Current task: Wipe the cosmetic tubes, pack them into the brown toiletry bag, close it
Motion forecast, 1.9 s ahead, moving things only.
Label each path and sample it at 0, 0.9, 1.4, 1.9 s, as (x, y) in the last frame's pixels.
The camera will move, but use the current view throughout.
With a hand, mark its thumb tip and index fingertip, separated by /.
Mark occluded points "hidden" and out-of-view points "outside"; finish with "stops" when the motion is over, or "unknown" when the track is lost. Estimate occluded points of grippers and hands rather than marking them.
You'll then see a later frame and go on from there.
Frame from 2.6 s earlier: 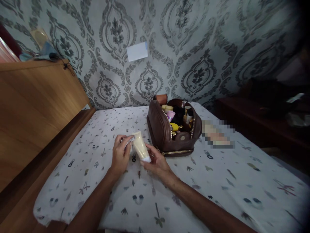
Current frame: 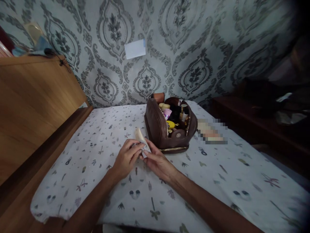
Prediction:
cream cosmetic tube with white cap: (142, 141) (141, 143) (139, 147) (150, 150)
small grey-white wipe: (141, 148) (130, 150) (132, 153) (134, 155)
left hand: (140, 150)/(147, 145) (132, 147)/(134, 139) (141, 162)/(140, 155) (146, 160)/(144, 148)
right hand: (144, 151)/(142, 139) (145, 150)/(143, 143) (140, 159)/(140, 146) (159, 149)/(156, 144)

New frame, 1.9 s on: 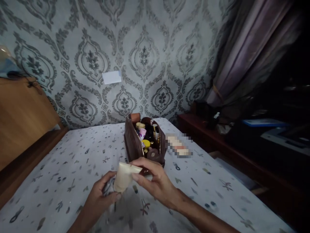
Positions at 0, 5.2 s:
cream cosmetic tube with white cap: (124, 177) (151, 135)
right hand: (131, 176)/(128, 170) (151, 140)/(144, 130)

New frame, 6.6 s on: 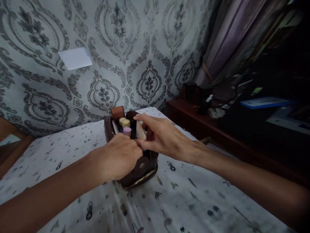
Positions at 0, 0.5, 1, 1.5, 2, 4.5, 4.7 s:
cream cosmetic tube with white cap: (141, 133) (141, 138) (139, 138) (137, 140) (138, 141) (139, 145) (139, 145)
left hand: (125, 157)/(130, 164) (124, 159)/(125, 164) (124, 156)/(126, 166) (105, 146)/(119, 152) (92, 172)/(100, 168) (116, 105)/(116, 105) (115, 104)/(114, 101)
right hand: (139, 140)/(134, 127) (138, 143)/(133, 126) (139, 149)/(130, 132) (139, 149)/(129, 131) (142, 150)/(137, 139) (136, 111)/(132, 109) (135, 111)/(132, 110)

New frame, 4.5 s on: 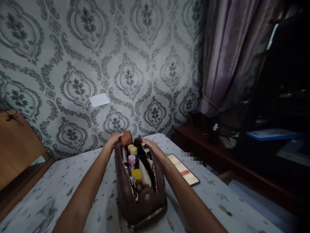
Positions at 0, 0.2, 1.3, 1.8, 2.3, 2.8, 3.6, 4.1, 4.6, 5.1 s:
left hand: (126, 133)/(125, 133) (125, 132)/(124, 129) (129, 132)/(128, 129) (130, 142)/(132, 135) (130, 143)/(135, 136) (130, 147)/(132, 142) (143, 198)/(137, 204) (150, 203)/(144, 202) (121, 179)/(127, 181) (116, 176)/(120, 178)

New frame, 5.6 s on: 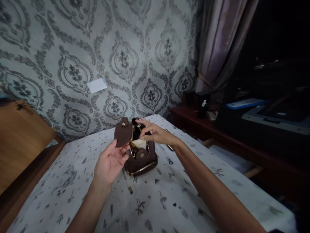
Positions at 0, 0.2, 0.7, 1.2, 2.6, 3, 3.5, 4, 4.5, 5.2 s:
cream cosmetic tube with white cap: (140, 144) (141, 142) (138, 136) (138, 138) hidden hidden hidden hidden hidden hidden
left hand: (117, 141)/(122, 139) (116, 140)/(120, 140) (117, 139)/(120, 139) (115, 134)/(119, 134) (136, 154)/(133, 161) (123, 139)/(122, 140) unknown
right hand: (139, 139)/(139, 138) (134, 129)/(136, 133) (133, 127)/(134, 128) (131, 127)/(131, 123) (136, 131)/(133, 122) (133, 126)/(128, 122) (131, 124)/(127, 125) (131, 121)/(125, 118) (131, 121)/(126, 119) (131, 122)/(126, 121)

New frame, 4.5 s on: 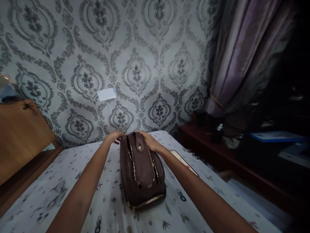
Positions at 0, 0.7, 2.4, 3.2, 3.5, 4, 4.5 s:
left hand: (128, 133)/(126, 136) (128, 130)/(127, 130) (138, 129)/(137, 129) (130, 135)/(126, 135) (127, 132)/(124, 135) (131, 130)/(130, 131) (136, 125)/(135, 128)
right hand: (137, 137)/(131, 133) (137, 137)/(131, 135) (136, 140)/(132, 140) (137, 139)/(133, 138) (137, 139)/(132, 138) stops

